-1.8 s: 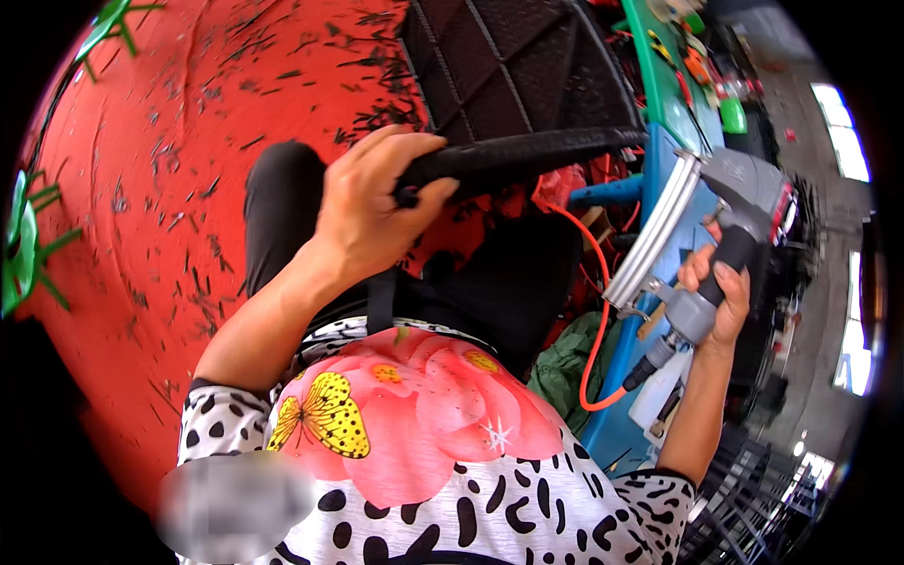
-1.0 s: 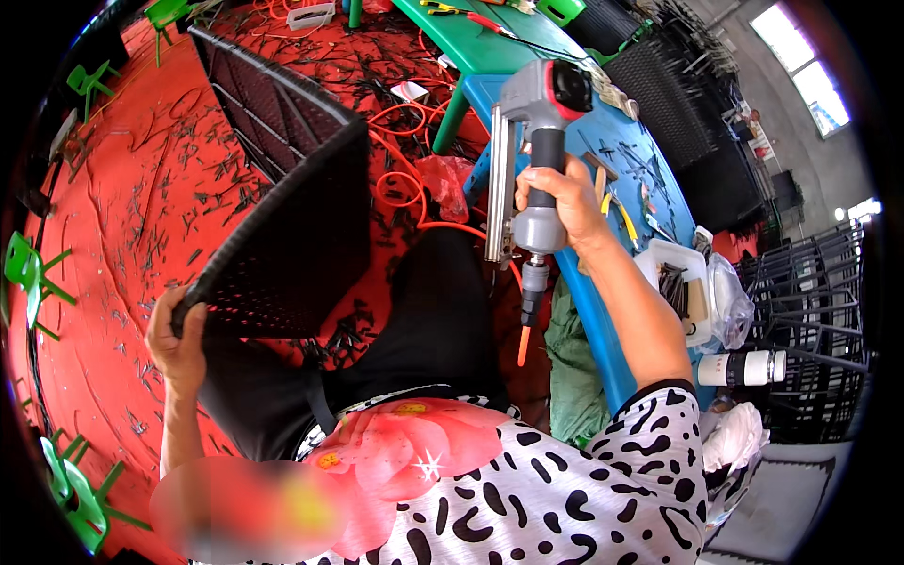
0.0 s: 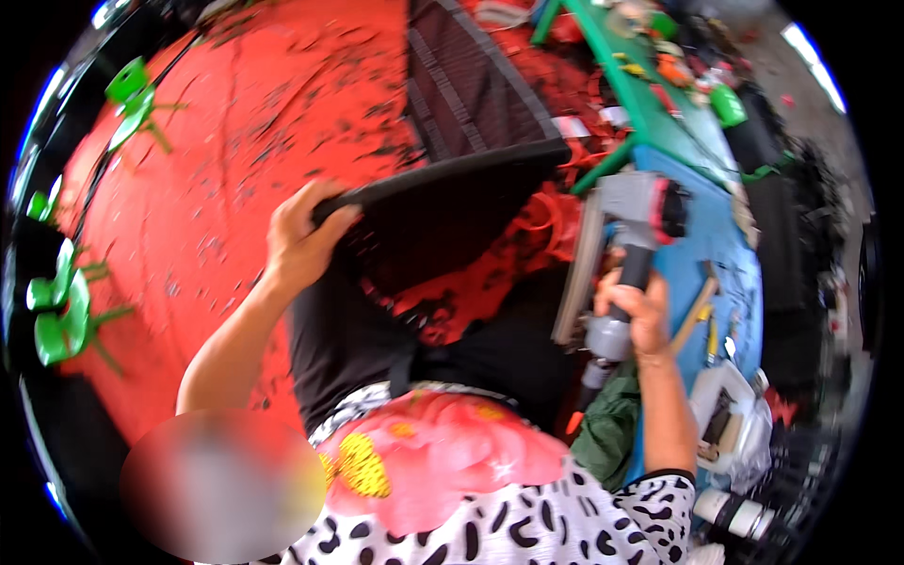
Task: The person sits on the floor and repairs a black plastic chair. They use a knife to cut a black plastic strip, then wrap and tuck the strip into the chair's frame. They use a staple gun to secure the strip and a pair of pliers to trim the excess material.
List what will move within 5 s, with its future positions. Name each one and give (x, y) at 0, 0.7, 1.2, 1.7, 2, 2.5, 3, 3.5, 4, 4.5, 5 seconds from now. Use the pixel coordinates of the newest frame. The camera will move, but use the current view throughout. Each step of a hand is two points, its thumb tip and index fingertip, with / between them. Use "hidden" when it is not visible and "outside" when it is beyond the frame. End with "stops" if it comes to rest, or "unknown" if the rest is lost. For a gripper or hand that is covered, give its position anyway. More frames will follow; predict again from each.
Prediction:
black woven chair frame: (459, 155) (476, 128) (477, 101) (419, 10) outside outside outside outside outside outside outside
gray pneumatic staple gun: (624, 257) (689, 227) (685, 222) (685, 222) (685, 222) hidden hidden hidden hidden hidden hidden
left hand: (351, 209)/(345, 197) (348, 229)/(337, 212) (362, 220)/(348, 190) (362, 59)/(352, 45) outside outside outside outside outside outside outside
right hand: (617, 288)/(612, 267) (679, 232)/(691, 235) (555, 113)/(565, 98) (494, 13)/(494, 6) outside outside outside outside outside outside outside

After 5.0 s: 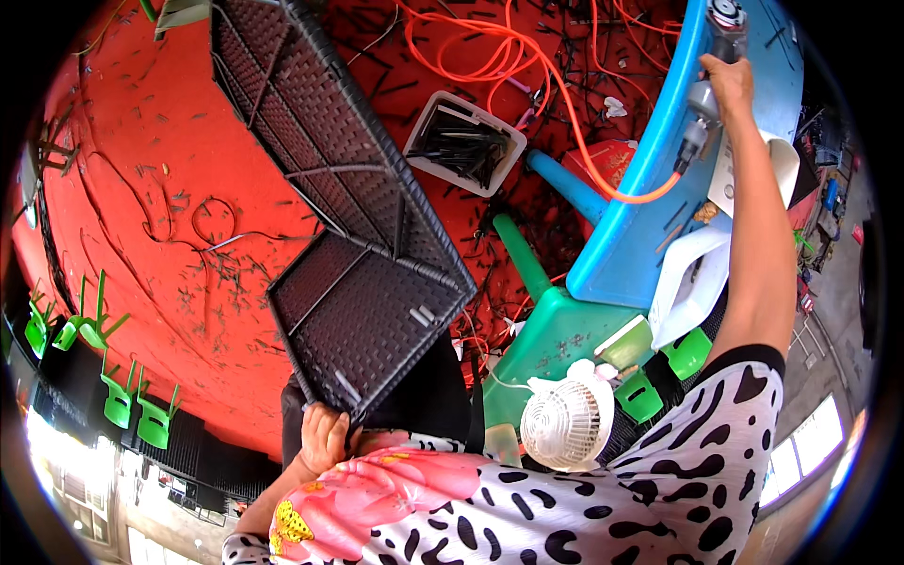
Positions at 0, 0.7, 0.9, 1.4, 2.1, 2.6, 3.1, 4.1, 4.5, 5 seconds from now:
black woven chair frame: (353, 219) (276, 344) (249, 379) (243, 404) (271, 408) (272, 416) (274, 418) (295, 376) (318, 289) (260, 203)
gray pneumatic staple gun: (718, 71) (449, 521) (384, 511) (327, 497) (318, 499) (343, 489) (343, 488) (357, 504) (563, 426) (737, 193)
left hand: (355, 425)/(346, 416) (311, 434)/(297, 432) (295, 438)/(278, 438) (277, 435)/(259, 433) (283, 424)/(266, 421) (280, 426)/(266, 429) (285, 430)/(268, 430) (288, 408)/(266, 392) (275, 421)/(264, 407) (264, 438)/(249, 417)
right hand: (704, 58)/(717, 61) (448, 520)/(466, 504) (406, 525)/(395, 514) (349, 518)/(338, 497) (326, 519)/(340, 476) (354, 512)/(354, 489) (358, 511)/(358, 486) (384, 494)/(386, 489) (561, 381)/(586, 349) (713, 195)/(728, 192)

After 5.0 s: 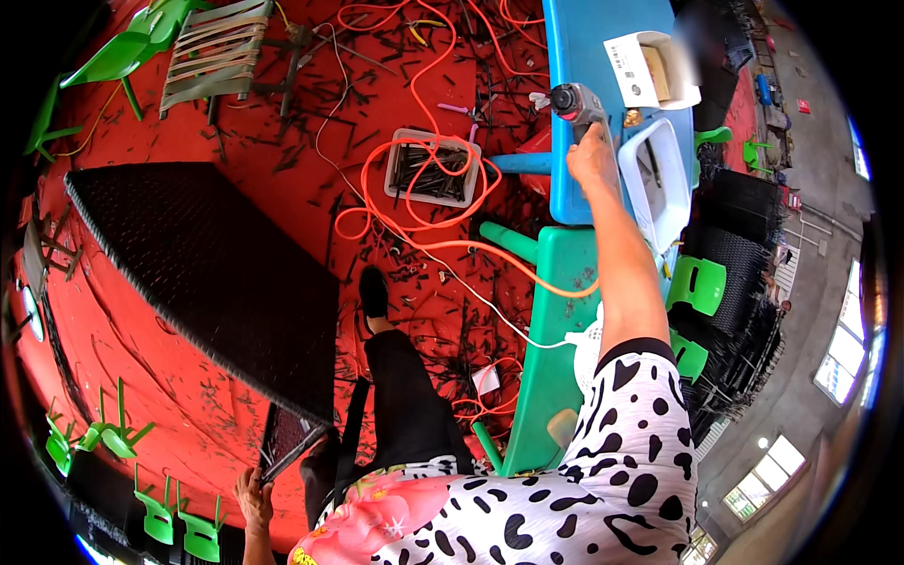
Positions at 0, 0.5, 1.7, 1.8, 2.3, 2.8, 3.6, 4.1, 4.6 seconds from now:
black woven chair frame: (233, 297) (233, 290) (352, 481) (360, 493) (401, 518) (421, 533) (416, 543) (399, 520) (412, 534)
gray pneumatic staple gun: (585, 124) (592, 145) hidden hidden hidden hidden hidden hidden hidden
left hand: (272, 483)/(258, 469) (268, 484)/(255, 468) (309, 544)/(306, 542) (313, 548)/(310, 545) (355, 562)/(350, 559) outside/(388, 564) outside outside/(365, 558) (389, 564)/outside
right hand: (578, 142)/(594, 131) (444, 239)/(463, 221) (384, 525)/(388, 521) (390, 534)/(394, 531) (422, 549)/(425, 544) (444, 551)/(449, 546) (429, 563)/(437, 555) (478, 543)/(492, 538) (530, 508)/(537, 504)

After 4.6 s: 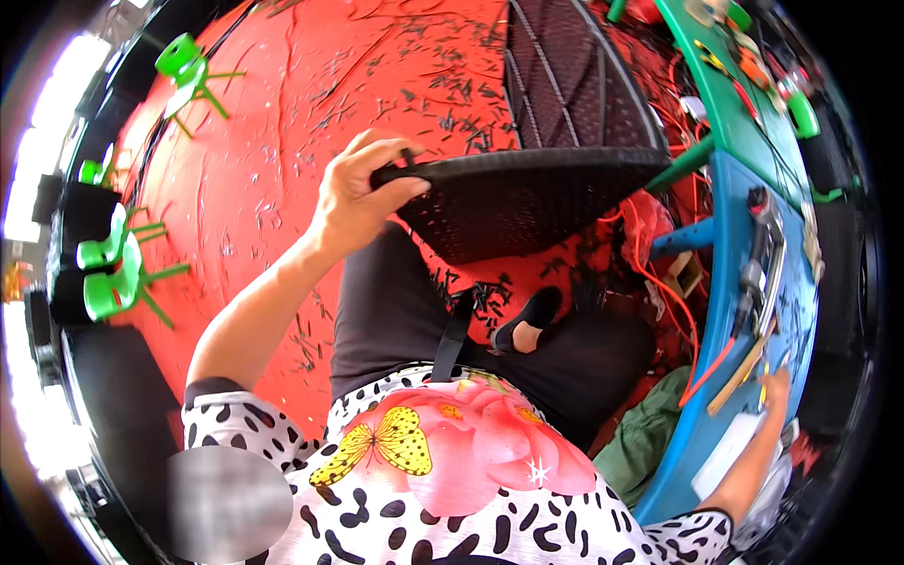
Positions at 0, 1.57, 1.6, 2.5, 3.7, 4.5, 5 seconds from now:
black woven chair frame: (544, 155) (543, 154) (545, 154) (537, 133) (532, 159) (536, 162) (526, 167)
yellow-handled pliers: (764, 391) (802, 313) (802, 305) (470, 160) hidden (766, 362) (766, 362)
left hand: (416, 189)/(413, 151) (427, 162)/(429, 148) (426, 162)/(428, 149) (426, 163)/(435, 151) (500, 327)/(494, 319) (416, 164)/(398, 135) (386, 132)/(384, 157)
right hand: (760, 371)/(766, 366) (796, 308)/(802, 305) (793, 295)/(799, 288) (522, 171)/(531, 140) (778, 333)/(779, 350) (669, 186)/(680, 167) (640, 163)/(659, 146)

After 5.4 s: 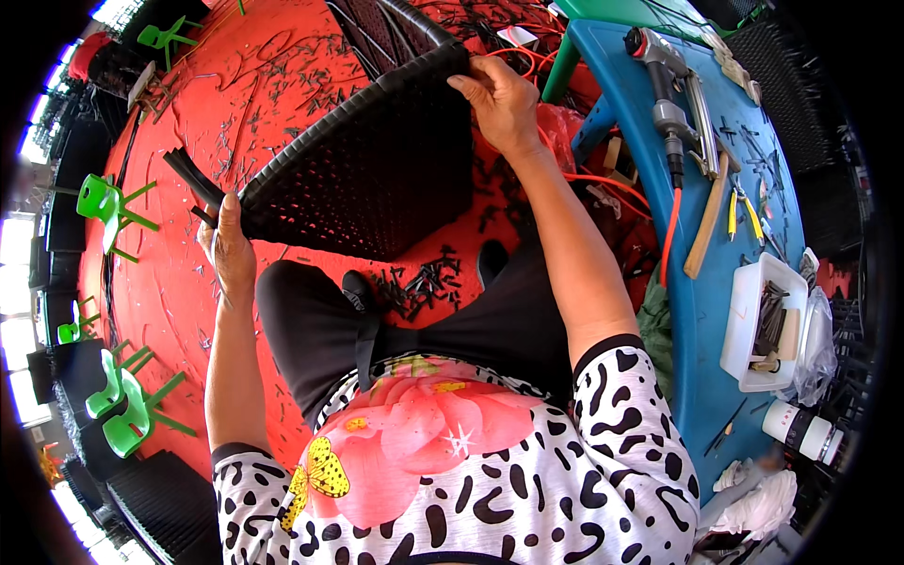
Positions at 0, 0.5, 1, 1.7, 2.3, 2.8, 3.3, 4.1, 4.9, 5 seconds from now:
left hand: (223, 195)/(242, 201) (229, 188)/(244, 208) (233, 185)/(241, 216) (241, 182)/(247, 202) (246, 183)/(254, 196) (247, 182)/(255, 195) (248, 181)/(257, 193) (251, 182)/(260, 188) stops
right hand: (449, 80)/(467, 66) (440, 80)/(467, 71) (429, 91)/(475, 73) (415, 99)/(473, 72) (404, 100)/(450, 40) (396, 110)/(402, 67) (378, 120)/(399, 64) (363, 129)/(394, 62) (350, 140)/(379, 74) (347, 142)/(375, 72)

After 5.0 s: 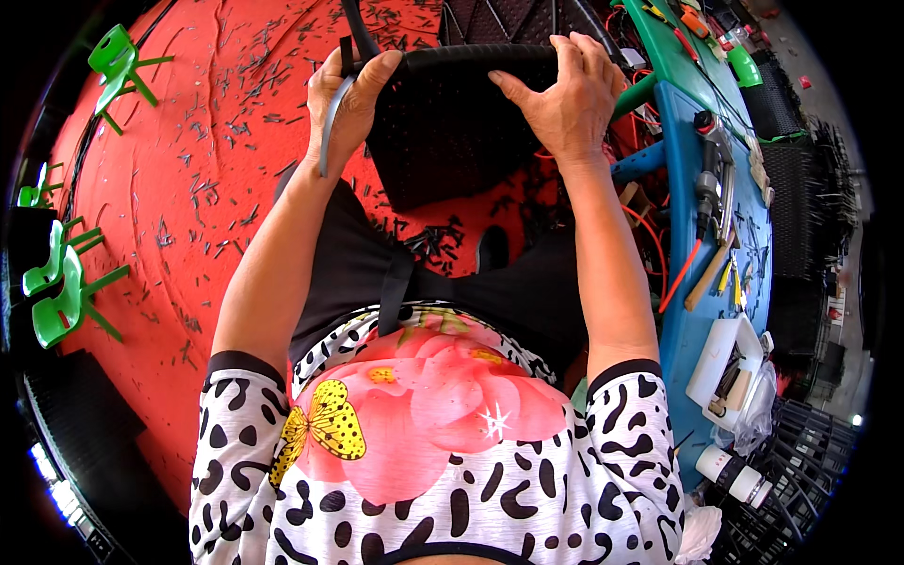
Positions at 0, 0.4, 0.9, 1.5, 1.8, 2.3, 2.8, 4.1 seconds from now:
black woven chair frame: (466, 96) (464, 95) (461, 94) (449, 93) (446, 94) (440, 98) stops
left hand: (397, 55)/(379, 66) (398, 55)/(380, 66) (401, 55)/(384, 68) (403, 54)/(388, 71) (405, 63)/(391, 70) (397, 43)/(389, 51) (394, 37)/(394, 45) (389, 37)/(394, 46)
right hand: (492, 75)/(553, 38) (480, 76)/(545, 33) (462, 76)/(522, 32) (444, 77)/(498, 34) stops

